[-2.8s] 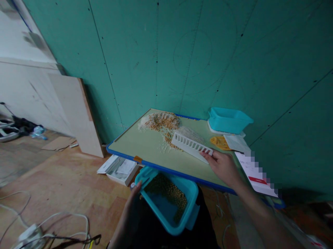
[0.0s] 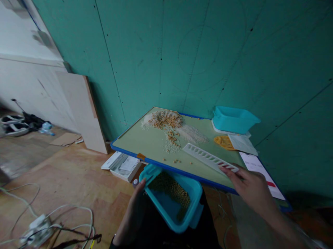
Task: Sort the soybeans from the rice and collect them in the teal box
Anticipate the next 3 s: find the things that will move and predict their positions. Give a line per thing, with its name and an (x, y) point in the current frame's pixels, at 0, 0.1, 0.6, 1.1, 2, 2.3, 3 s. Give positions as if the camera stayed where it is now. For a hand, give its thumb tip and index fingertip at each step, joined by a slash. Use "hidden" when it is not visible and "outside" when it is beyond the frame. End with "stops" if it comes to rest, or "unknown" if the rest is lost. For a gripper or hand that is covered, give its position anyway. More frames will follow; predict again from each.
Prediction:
teal plastic box with soybeans: (171, 196) (171, 196) (171, 195) (154, 183) (152, 184) (162, 190) (162, 189)
white slotted plastic scraper: (209, 158) (213, 165) (204, 167) (170, 160) (178, 158) (190, 173) (187, 158)
left hand: (146, 175)/(153, 170) (146, 175)/(153, 170) (148, 165)/(152, 164) (129, 172)/(139, 173) (126, 173)/(137, 172) (135, 176)/(145, 174) (136, 175)/(146, 174)
right hand: (224, 169)/(218, 167) (232, 180)/(223, 176) (221, 180)/(211, 175) (187, 168)/(180, 165) (194, 165)/(188, 164) (207, 181)/(198, 179) (202, 167)/(197, 166)

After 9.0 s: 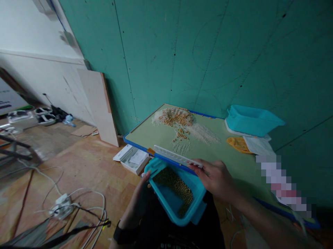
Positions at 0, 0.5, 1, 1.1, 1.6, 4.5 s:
teal plastic box with soybeans: (176, 191) (175, 190) (174, 190) (174, 190) (174, 191) (161, 179)
white slotted plastic scraper: (177, 157) (169, 155) (179, 158) (182, 160) (198, 154) (180, 126)
right hand: (190, 166)/(185, 165) (188, 165)/(179, 162) (201, 172)/(190, 166) (205, 173)/(194, 167) (220, 168)/(210, 165) (187, 125)/(189, 128)

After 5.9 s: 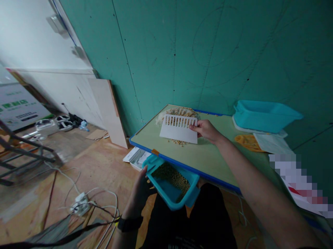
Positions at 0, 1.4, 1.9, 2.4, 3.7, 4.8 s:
teal plastic box with soybeans: (171, 182) hidden (180, 189) (182, 191) hidden hidden
white slotted plastic scraper: (179, 129) (175, 136) (177, 137) (179, 141) (183, 126) (177, 132)
right hand: (186, 127)/(189, 130) (183, 134)/(185, 136) (185, 135)/(187, 137) (188, 138)/(190, 141) (191, 123)/(192, 125) (185, 129)/(187, 131)

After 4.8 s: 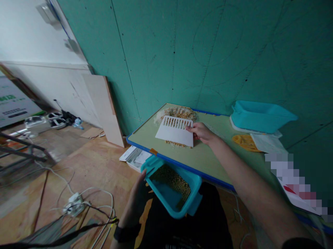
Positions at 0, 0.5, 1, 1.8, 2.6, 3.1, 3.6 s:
teal plastic box with soybeans: hidden hidden (159, 178) (150, 176) (157, 179) (164, 183) (178, 191)
white slotted plastic scraper: (175, 131) (174, 133) (172, 134) (169, 138) (169, 142) (171, 146) (236, 150)
right hand: (184, 128)/(186, 130) (181, 130)/(183, 132) (179, 130)/(182, 133) (175, 135)/(179, 138) (177, 139)/(180, 143) (180, 146)/(182, 151) (248, 161)/(249, 169)

